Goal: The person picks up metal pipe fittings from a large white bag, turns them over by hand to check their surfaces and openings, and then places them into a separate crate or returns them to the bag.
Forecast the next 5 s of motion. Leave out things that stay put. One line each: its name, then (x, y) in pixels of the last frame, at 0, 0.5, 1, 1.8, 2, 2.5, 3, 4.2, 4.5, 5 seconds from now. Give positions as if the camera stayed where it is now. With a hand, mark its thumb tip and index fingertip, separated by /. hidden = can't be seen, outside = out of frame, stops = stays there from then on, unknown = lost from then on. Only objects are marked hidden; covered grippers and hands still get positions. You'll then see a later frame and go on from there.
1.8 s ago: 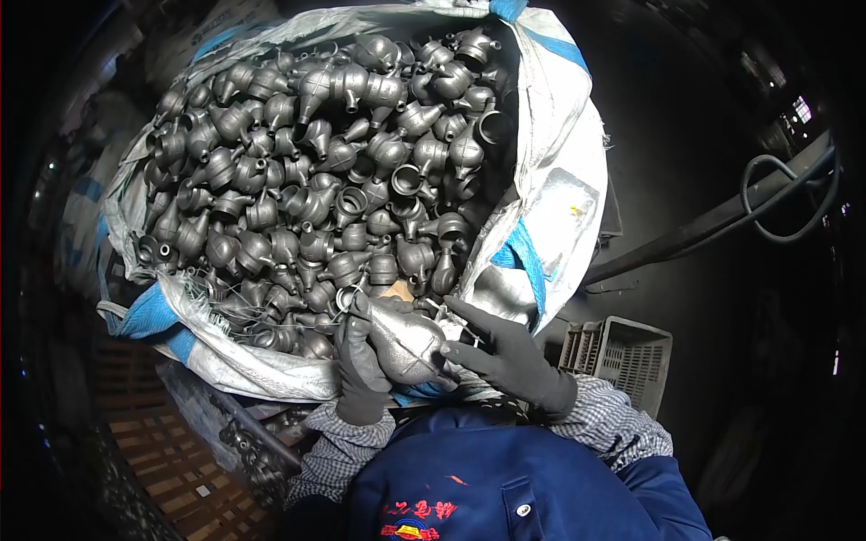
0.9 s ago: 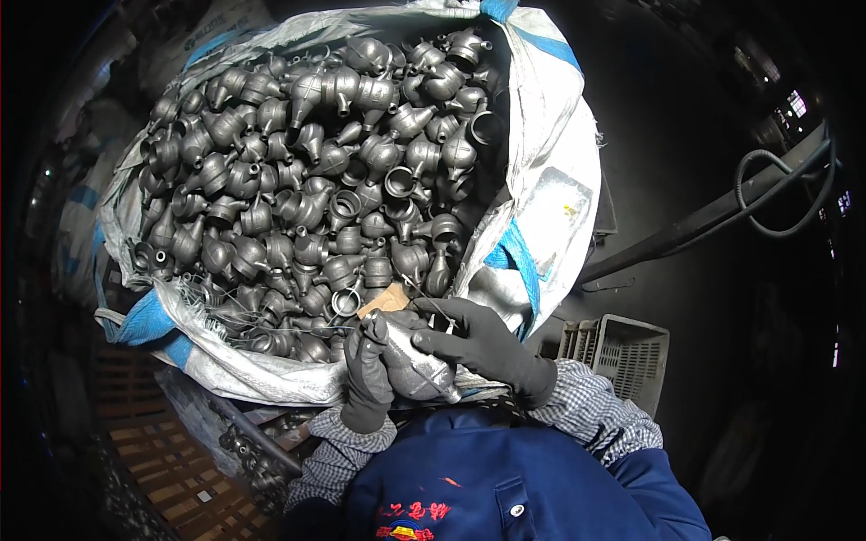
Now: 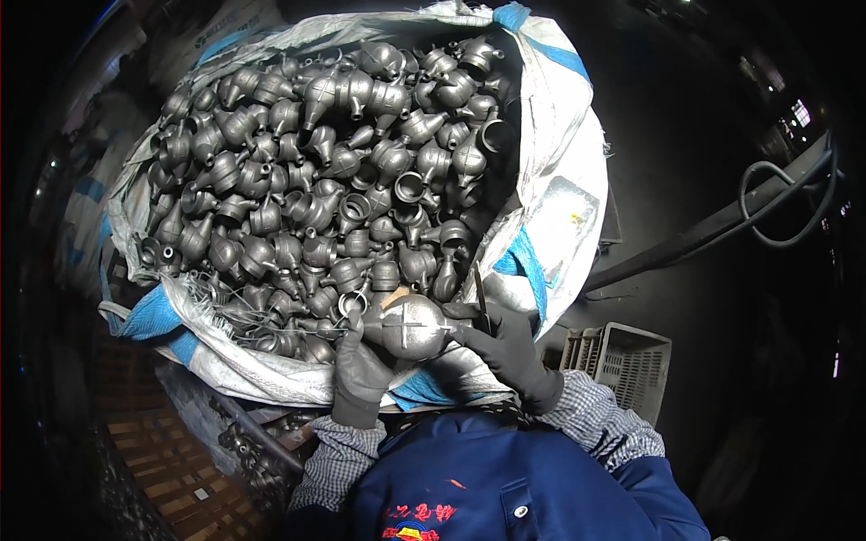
gray metal pipe fitting: (413, 327) (451, 344) (445, 331) (452, 335) (447, 335) (440, 317) (413, 340) stops
thin metal scraper blade: (480, 298) (475, 297) (579, 249) (578, 225) (582, 220) (503, 322) (447, 336) (448, 338) (447, 340) (453, 335)
left hand: (351, 321)/(380, 300) (459, 385)/(429, 311) (448, 350)/(454, 327) (460, 335)/(458, 315) (458, 338)/(457, 314) (449, 354)/(414, 290) (442, 370)/(384, 308) stops
right hand: (455, 332)/(450, 310) (464, 327)/(458, 302) (581, 263)/(582, 248) (586, 234)/(581, 228) (590, 231)/(584, 226) (521, 344)/(504, 322) (475, 363)/(460, 333) (488, 371)/(457, 331) (488, 367)/(458, 336) (494, 358)/(463, 327)

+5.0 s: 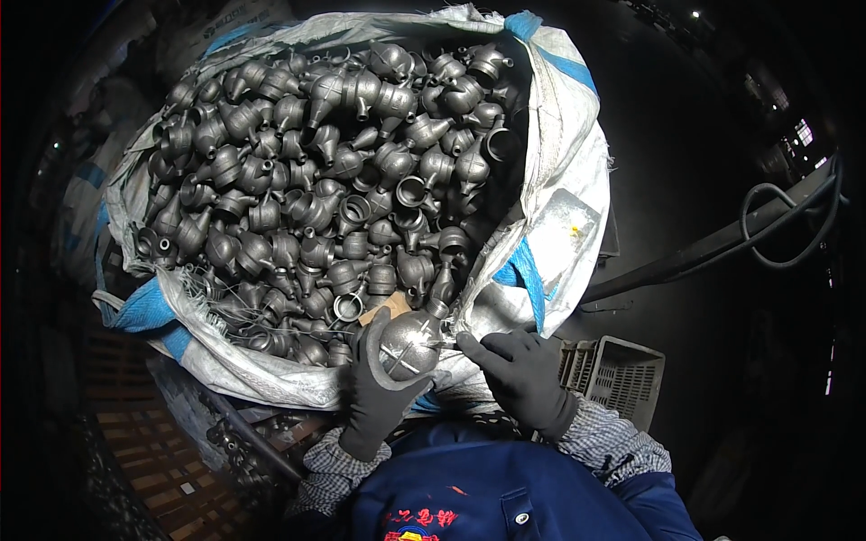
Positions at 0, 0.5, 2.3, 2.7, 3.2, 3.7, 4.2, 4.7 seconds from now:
gray metal pipe fitting: (410, 344) (409, 345) (422, 349) (428, 350) (422, 350) (434, 353) (442, 359) (439, 361)
thin metal scraper blade: (453, 345) (452, 345) (444, 376) (444, 387) (512, 331) (487, 321) (506, 310) (507, 304)
left hand: (433, 376)/(382, 311) (433, 375)/(383, 311) (443, 385)/(395, 317) (450, 390)/(404, 320) (448, 388)/(395, 323) (457, 383)/(424, 320) (431, 378)/(421, 324) (412, 342)/(420, 331)
right hand: (492, 370)/(464, 337) (483, 375)/(467, 344) (447, 391)/(443, 336) (458, 394)/(437, 355) (467, 358)/(463, 320) (451, 345)/(450, 320) (466, 339)/(459, 323) (471, 328)/(461, 320)

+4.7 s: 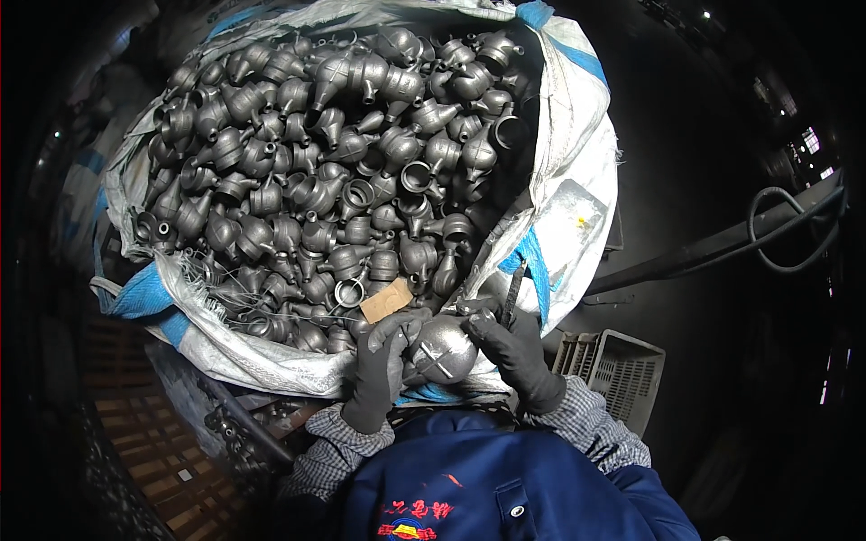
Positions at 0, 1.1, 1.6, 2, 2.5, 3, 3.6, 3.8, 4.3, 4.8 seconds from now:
gray metal pipe fitting: (442, 350) (411, 337) (382, 341) (369, 347) (264, 381) (239, 449) hidden hidden hidden hidden
gray metal pipe fitting: (223, 231) (223, 231) (223, 231) (223, 231) (223, 231) (223, 231) (223, 231) (224, 236) (371, 319) (409, 322)
thin metal scraper blade: (513, 293) (467, 278) (424, 304) (404, 308) (409, 310) (433, 310) (437, 309) (443, 308) (427, 261) (449, 335)
left hand: (414, 330)/(423, 319) (405, 376)/(365, 323) (359, 365)/(342, 328) (325, 363)/(321, 341) (228, 410)/(230, 397) (210, 438)/(215, 431) (256, 241)/(256, 242) (254, 236)/(254, 235) (337, 323)/(344, 310) (377, 305)/(405, 298)
right hand: (475, 318)/(465, 309) (432, 315)/(436, 286) (412, 338)/(398, 292) (403, 331)/(388, 298) (404, 342)/(386, 343) (426, 330)/(420, 338) (431, 326)/(422, 331) (439, 331)/(428, 331) (419, 286)/(412, 290) (441, 351)/(441, 310)

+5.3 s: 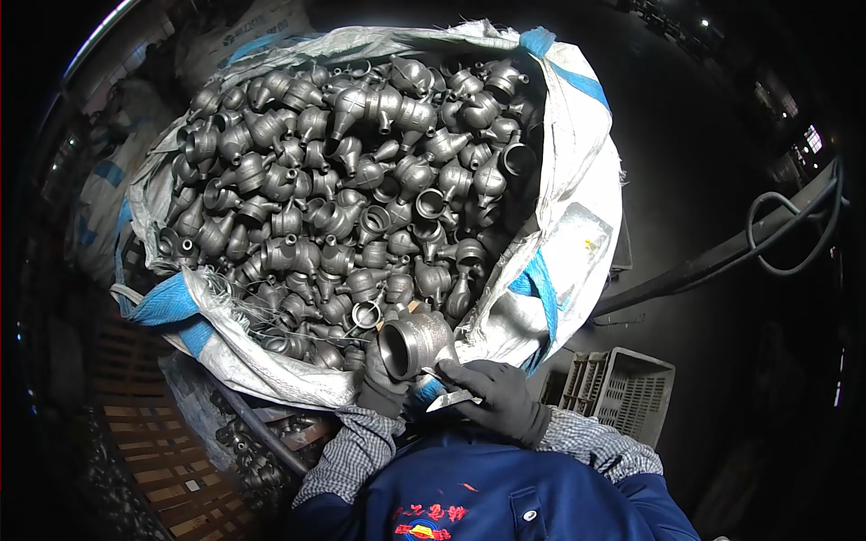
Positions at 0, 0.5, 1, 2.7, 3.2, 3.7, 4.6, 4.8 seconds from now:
gray metal pipe fitting: (417, 345) (436, 346) (428, 334) (227, 417) hidden hidden hidden hidden
gray metal pipe fitting: (296, 254) (296, 254) (296, 254) (296, 254) (297, 260) (363, 294) (430, 349) (432, 350)
thin metal scraper blade: (453, 398) (493, 334) (487, 343) (424, 332) (422, 337) (424, 306) (486, 346) (492, 342)
left hand: (389, 321)/(414, 311) (394, 334)/(395, 300) (383, 336)/(385, 302) (212, 423)/(212, 411) (279, 254)/(270, 249) (341, 310)/(341, 292) (394, 325)/(402, 295) (400, 331)/(405, 302)
right hand: (457, 403)/(445, 363) (471, 373)/(465, 349) (479, 352)/(459, 370) (422, 355)/(415, 365) (422, 357)/(412, 364) (415, 339)/(403, 332) (461, 378)/(460, 344) (467, 376)/(461, 345)

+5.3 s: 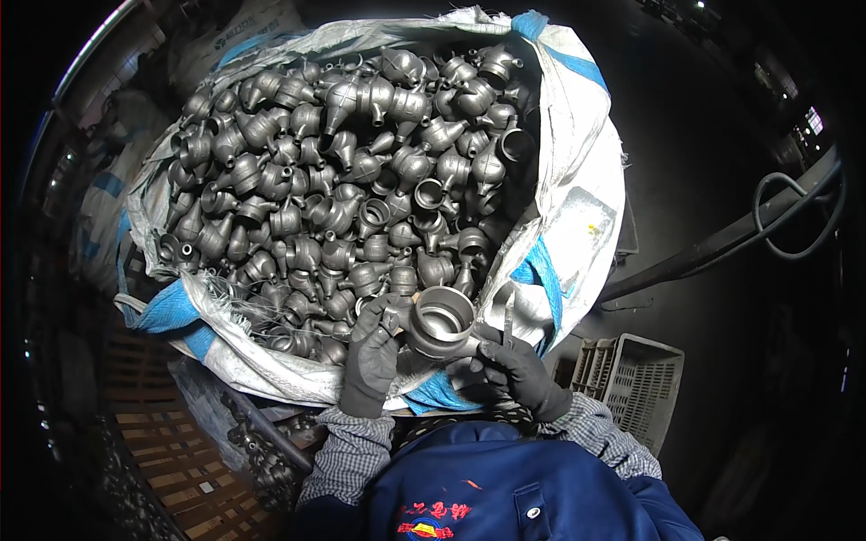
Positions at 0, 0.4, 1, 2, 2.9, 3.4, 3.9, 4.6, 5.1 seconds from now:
gray metal pipe fitting: (441, 325) (435, 327) (431, 339) (395, 319) (402, 323) (406, 325) (406, 326) (410, 327) (415, 330)
thin metal scraper blade: (509, 319) (501, 319) (502, 310) (438, 334) (447, 341) (444, 333) (441, 334) stops
left hand: (390, 321)/(394, 297) (388, 323)/(382, 296) (381, 329)/(383, 309) (383, 344)/(394, 326) (388, 348)/(397, 335) (387, 342)/(402, 328) (389, 339)/(408, 333) (392, 341)/(411, 333) (387, 339)/(406, 328)
right hand: (489, 346)/(470, 334) (486, 343)/(463, 336) (472, 340)/(464, 331) (473, 373)/(449, 333) (470, 357)/(451, 338) (488, 360)/(458, 329) (477, 363)/(455, 332) (490, 365)/(461, 335) (494, 367)/(455, 335)

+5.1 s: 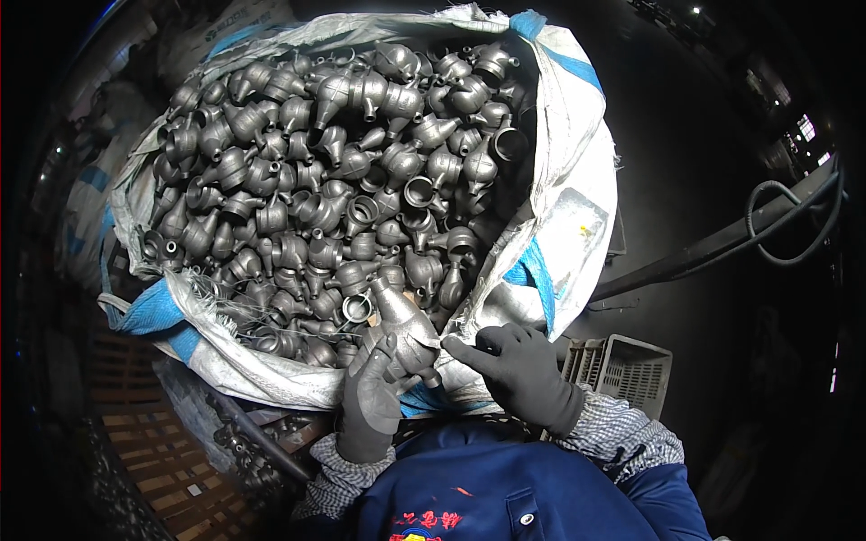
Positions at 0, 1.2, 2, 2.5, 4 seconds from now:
gray metal pipe fitting: (406, 333) (408, 330) (424, 334) (425, 339) (446, 358)
thin metal scraper blade: (438, 344) (446, 353) (454, 301) (456, 338) (459, 283)
left hand: (379, 343)/(397, 331) (389, 348)/(407, 339) (422, 362)/(425, 340) (396, 348)/(409, 327) (441, 383)/(437, 348)
right hand: (488, 370)/(450, 339) (491, 378)/(462, 350) (440, 334)/(446, 304) (449, 361)/(447, 311) (454, 312)/(451, 312)

